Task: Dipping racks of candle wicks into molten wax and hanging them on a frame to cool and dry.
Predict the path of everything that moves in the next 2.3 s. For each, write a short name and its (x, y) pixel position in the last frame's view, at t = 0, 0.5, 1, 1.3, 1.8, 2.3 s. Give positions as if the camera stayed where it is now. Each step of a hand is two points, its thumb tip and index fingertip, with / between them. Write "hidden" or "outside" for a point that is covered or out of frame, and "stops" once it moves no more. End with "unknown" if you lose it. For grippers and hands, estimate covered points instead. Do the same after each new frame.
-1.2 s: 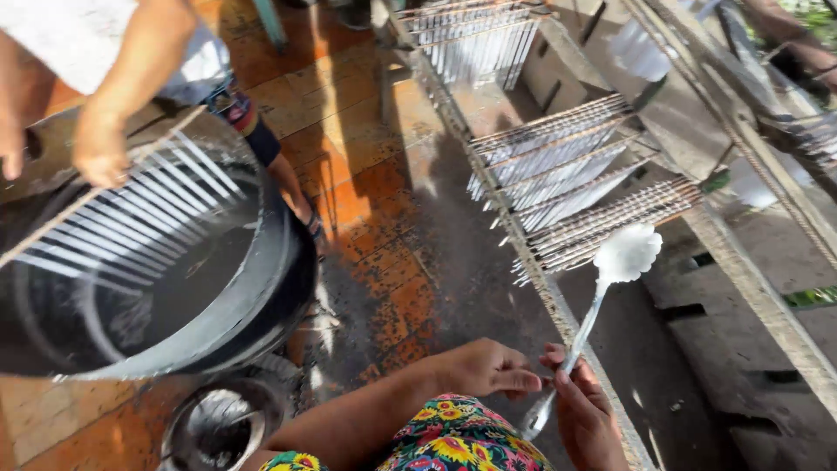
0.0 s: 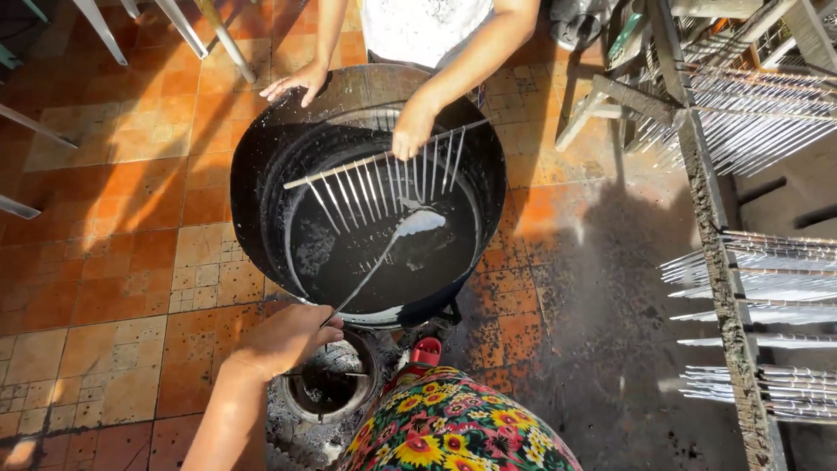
long wax-coated metal spoon: (386, 254) (413, 237) (407, 235) (422, 242) (437, 198) (427, 214)
left hand: (340, 332)/(333, 336) (364, 278)/(355, 285) (372, 246)/(366, 253) (380, 243)/(385, 250) (410, 204)/(413, 207) (402, 221)/(406, 225)

